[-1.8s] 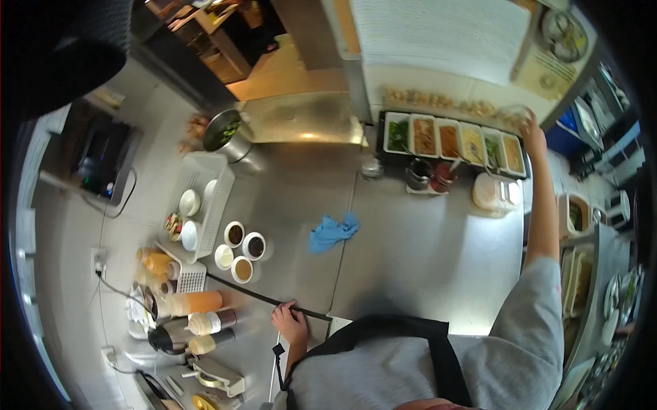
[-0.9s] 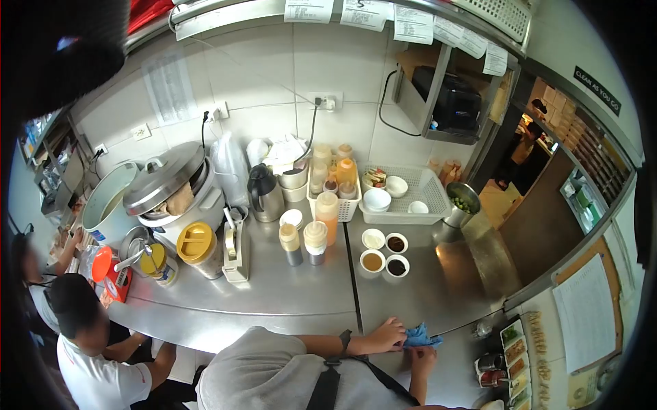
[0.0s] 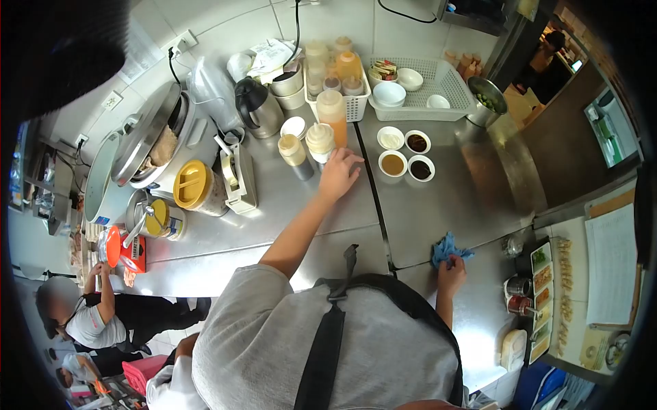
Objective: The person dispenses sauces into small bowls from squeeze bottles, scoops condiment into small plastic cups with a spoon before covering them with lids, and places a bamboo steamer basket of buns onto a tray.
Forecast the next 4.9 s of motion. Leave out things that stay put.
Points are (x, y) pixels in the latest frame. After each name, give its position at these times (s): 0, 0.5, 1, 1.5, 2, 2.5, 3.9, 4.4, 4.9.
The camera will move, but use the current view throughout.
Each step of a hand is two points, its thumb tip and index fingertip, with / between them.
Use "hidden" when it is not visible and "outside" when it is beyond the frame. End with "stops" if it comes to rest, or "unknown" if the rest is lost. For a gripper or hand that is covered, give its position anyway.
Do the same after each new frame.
small white sauce bowl: (293, 127) (293, 127) (292, 126) (267, 152) (393, 197) (399, 191) stops
squeeze bottle of brown sauce: (352, 86) (352, 86) (352, 86) (352, 84) (410, 97) (436, 204) (425, 196) (428, 200) (399, 203)
left hand: (358, 170)/(360, 160) (261, 109)/(259, 103) (292, 133)/(289, 129) (270, 168)/(265, 166) (394, 215)/(394, 209) (378, 215)/(386, 204) (362, 225)/(367, 216) (363, 225)/(368, 216) (400, 213)/(392, 185)
right hand: (447, 261)/(451, 257) (446, 264)/(451, 257) (399, 136)/(403, 126) (348, 98)/(360, 87) (407, 108)/(419, 81) (422, 202)/(451, 194) (449, 196)/(437, 183) (450, 209)/(441, 188) (396, 224)/(416, 202)

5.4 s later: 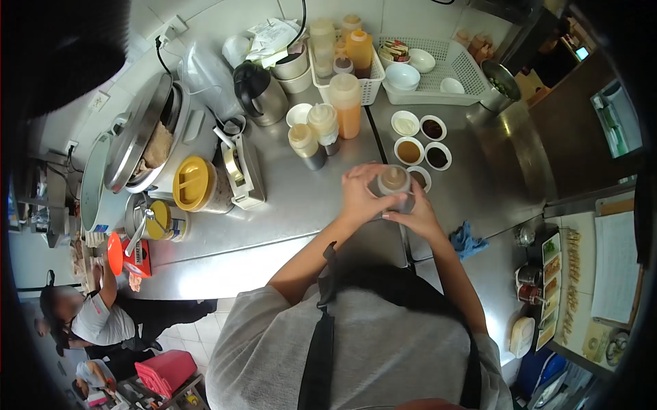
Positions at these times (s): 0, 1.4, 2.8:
squeeze bottle of brown sauce: (393, 187) hidden (394, 66)
left hand: (401, 200)/(386, 170) (378, 60)/(362, 46) (429, 263)/(425, 261)
right hand: (388, 213)/(404, 176) (466, 239)/(474, 233) (412, 261)/(412, 245)

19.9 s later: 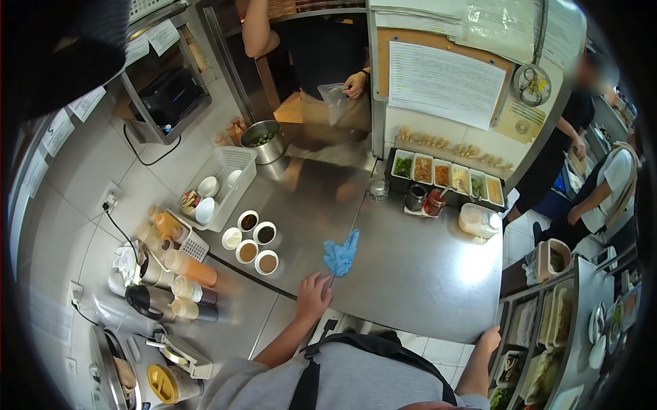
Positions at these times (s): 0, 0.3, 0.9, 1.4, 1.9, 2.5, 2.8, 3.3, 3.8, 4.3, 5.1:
pale yellow bowl: hidden (457, 241) (457, 241) (457, 241) (452, 237) (297, 318) (251, 339) (225, 342) stops
left hand: (330, 291)/(328, 276) (329, 291)/(328, 277) (329, 290)/(328, 278) (330, 291)/(330, 277) (328, 299)/(327, 288) (329, 371)/(326, 363) (309, 388)/(306, 382) (271, 386)/(270, 382) (253, 367)/(257, 367) (264, 377)/(266, 376) (276, 360)/(276, 362)
right hand: (499, 325)/(492, 335) (499, 325)/(491, 335) (499, 324)/(492, 335) (499, 324)/(500, 327) (456, 245)/(456, 243) (318, 318)/(313, 312) (265, 339)/(264, 333) (253, 340)/(253, 338) (92, 228)/(91, 227) (62, 131)/(66, 137) (40, 164)/(44, 167)

